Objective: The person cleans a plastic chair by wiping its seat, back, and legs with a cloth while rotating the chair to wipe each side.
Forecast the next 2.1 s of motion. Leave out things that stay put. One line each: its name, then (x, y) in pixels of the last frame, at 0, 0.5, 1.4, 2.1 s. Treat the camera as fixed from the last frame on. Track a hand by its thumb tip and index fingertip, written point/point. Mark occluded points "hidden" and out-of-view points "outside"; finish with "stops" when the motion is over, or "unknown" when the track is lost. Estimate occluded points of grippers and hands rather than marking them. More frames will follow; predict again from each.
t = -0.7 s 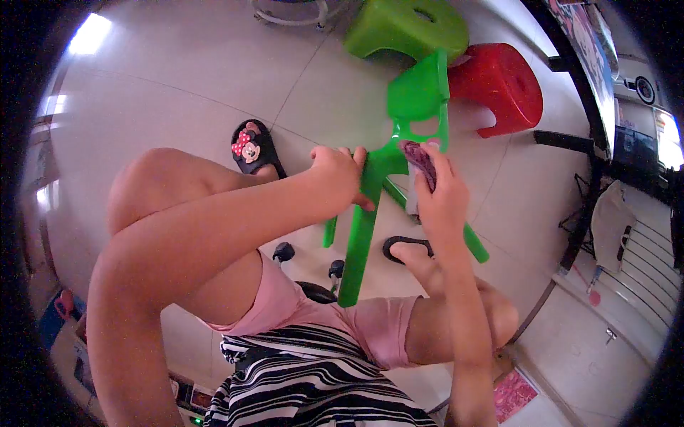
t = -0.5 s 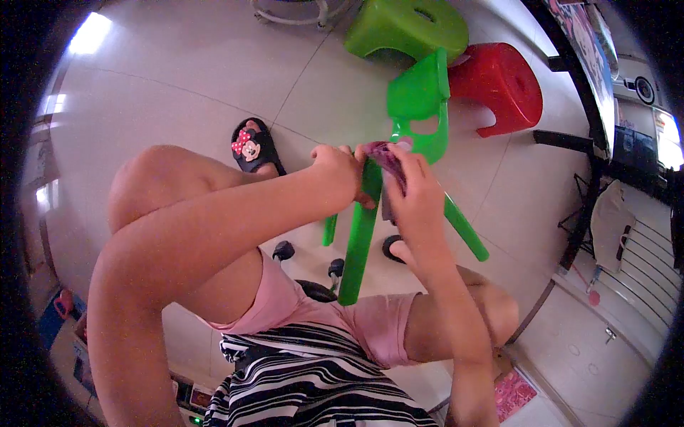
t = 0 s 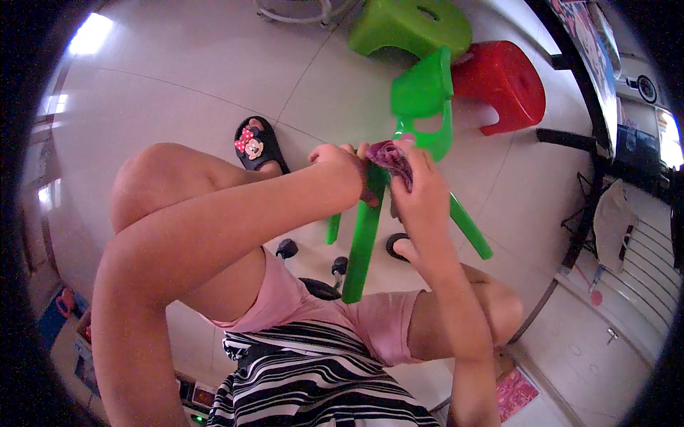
small green plastic chair: (402, 139) (399, 155) (407, 138) (402, 156)
purple cloth: (391, 162) (436, 163) (378, 159) (447, 174)
left hand: (375, 211)/(362, 159) (371, 205)/(354, 146) (347, 186)/(346, 183) (371, 207)/(355, 148)
right hand: (399, 176)/(402, 143) (439, 171)/(447, 147) (383, 173)/(387, 144) (444, 181)/(454, 161)

